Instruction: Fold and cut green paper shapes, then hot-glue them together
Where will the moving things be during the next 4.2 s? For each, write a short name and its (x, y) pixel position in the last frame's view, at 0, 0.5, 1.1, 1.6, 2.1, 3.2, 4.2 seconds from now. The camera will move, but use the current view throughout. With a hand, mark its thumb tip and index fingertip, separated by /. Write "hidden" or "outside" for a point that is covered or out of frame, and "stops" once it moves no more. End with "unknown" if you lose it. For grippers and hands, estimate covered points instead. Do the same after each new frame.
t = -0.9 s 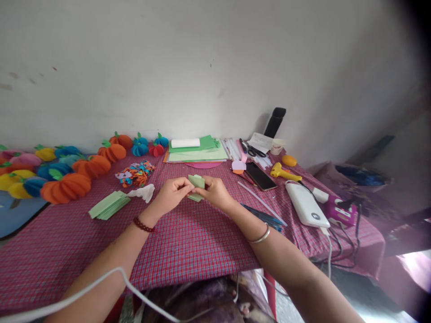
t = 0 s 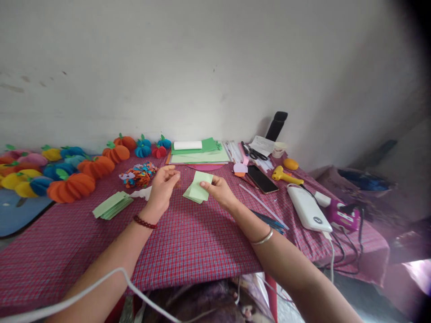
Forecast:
light green paper piece: (202, 181) (197, 180) (104, 191) (111, 184) (118, 202) (112, 204) (112, 204)
light green paper piece: (194, 196) (194, 196) (194, 196) (194, 196) (194, 196) (209, 185) (202, 166)
left hand: (181, 174)/(177, 170) (192, 182)/(189, 187) (105, 188)/(103, 187) (108, 189)/(103, 193) (113, 202)/(109, 211) (208, 200)/(208, 185) (191, 170)/(190, 173)
right hand: (200, 184)/(197, 182) (198, 185)/(199, 191) (196, 189)/(199, 199) (195, 192)/(197, 199) (195, 193)/(197, 201) (215, 176)/(211, 178) (215, 172)/(215, 177)

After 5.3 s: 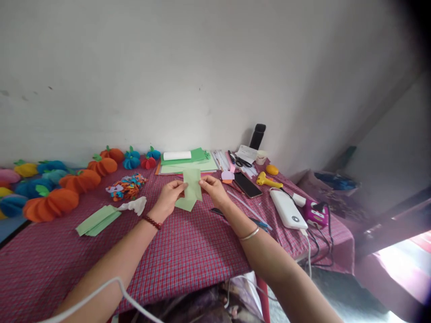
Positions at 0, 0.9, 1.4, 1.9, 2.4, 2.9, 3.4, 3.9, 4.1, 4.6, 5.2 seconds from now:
light green paper piece: (192, 184) (176, 190) (175, 196) (180, 197) (180, 197) (179, 197) (180, 197) stops
left hand: (189, 185)/(186, 188) (180, 194)/(179, 188) (179, 193)/(181, 191) (174, 187)/(187, 186) (190, 204)/(192, 193) (190, 203)/(192, 194) (190, 204)/(193, 195) (184, 195)/(193, 192) (178, 193)/(189, 190) (179, 194)/(187, 194) (179, 195)/(188, 194)
right hand: (199, 181)/(200, 184) (197, 192)/(193, 177) (184, 206)/(182, 206) (186, 194)/(188, 198) (187, 195)/(186, 199) (187, 194)/(186, 198) (187, 194)/(186, 198) (187, 193)/(186, 197) (188, 192)/(188, 196) (192, 188)/(193, 194) (193, 190)/(193, 195)

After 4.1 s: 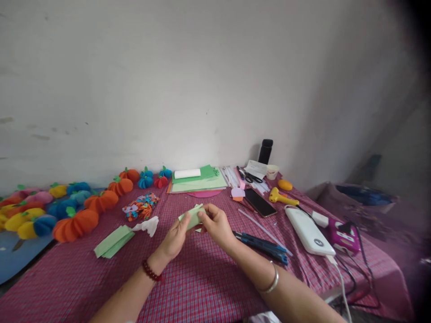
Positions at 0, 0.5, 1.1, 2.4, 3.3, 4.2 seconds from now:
left hand: (189, 213)/(200, 210) (190, 214)/(198, 214) (190, 215)/(198, 213) (192, 214)/(192, 215) stops
right hand: (199, 212)/(199, 216) (203, 208)/(204, 213) (203, 209)/(204, 215) (203, 209)/(204, 212) (202, 209)/(204, 213) (205, 207)/(207, 211)

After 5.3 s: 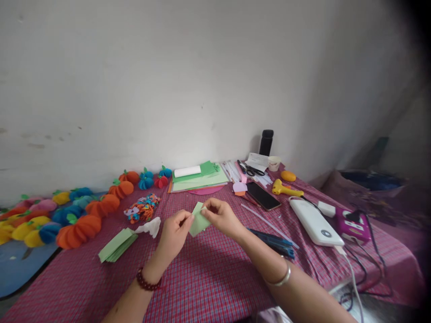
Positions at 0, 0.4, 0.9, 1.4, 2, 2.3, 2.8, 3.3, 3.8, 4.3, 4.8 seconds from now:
left hand: (193, 216)/(192, 226) (195, 219)/(193, 228) (197, 219)/(200, 217) (204, 223)/(206, 224) (196, 215)/(196, 227) (197, 218)/(191, 233) (192, 212)/(190, 226) (192, 214)/(194, 224) (201, 218)/(199, 231) (192, 213)/(192, 225) (197, 216)/(195, 230)
right hand: (202, 211)/(204, 214) (203, 212)/(204, 215) (196, 221)/(197, 212) (202, 207)/(209, 210) (200, 207)/(208, 218) (203, 204)/(208, 216) (195, 216)/(202, 225) (197, 214)/(199, 222) (210, 197)/(215, 215) (198, 219)/(205, 233) (205, 200)/(210, 213)

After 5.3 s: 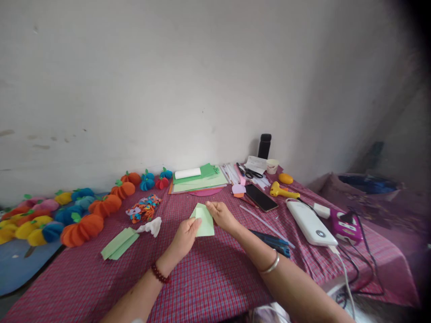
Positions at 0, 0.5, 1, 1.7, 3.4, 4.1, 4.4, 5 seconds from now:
light green paper piece: (204, 222) (194, 212) (195, 224) (212, 237) (94, 246) (116, 243) stops
light green paper piece: (196, 212) (196, 212) (196, 212) (196, 212) (196, 212) (196, 212) (204, 207) (201, 211)
blue and black utility knife: (271, 241) (271, 241) (271, 241) (271, 241) (271, 241) (271, 241) (236, 228) (242, 199)
left hand: (203, 219)/(200, 232) (192, 212)/(191, 224) (194, 217)/(188, 230) (192, 221)/(191, 230) (108, 218)/(106, 220) (189, 222)/(201, 222) (199, 214)/(203, 219) (196, 212)/(195, 213)
right hand: (207, 201)/(213, 216) (198, 215)/(206, 227) (199, 213)/(205, 226) (196, 226)/(201, 235) (195, 231)/(197, 237) (201, 249)/(203, 250) (244, 227)/(232, 221) (212, 203)/(211, 210)

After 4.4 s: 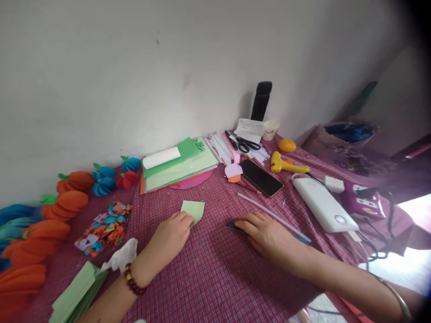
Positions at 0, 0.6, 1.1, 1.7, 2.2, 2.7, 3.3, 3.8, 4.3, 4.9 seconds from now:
light green paper piece: (193, 211) (189, 226) (197, 233) (199, 253) (185, 240) (198, 244) stops
blue and black utility knife: (237, 227) (251, 211) stops
left hand: (187, 225)/(193, 228) (182, 226)/(182, 222) (187, 234)/(187, 228) (155, 249)/(195, 241) (191, 245)/(185, 212) (199, 248)/(200, 219) (200, 249)/(198, 218) (198, 250)/(201, 220) (196, 248)/(199, 218) (196, 246)/(198, 216)
right hand: (250, 232)/(233, 226) (202, 216)/(204, 223) (209, 214)/(212, 227) (214, 231)/(199, 237) (204, 221)/(204, 226) (201, 234)/(201, 242) (200, 238)/(201, 242) (202, 241)/(204, 244) (197, 241)/(204, 240) (202, 240)/(204, 242)

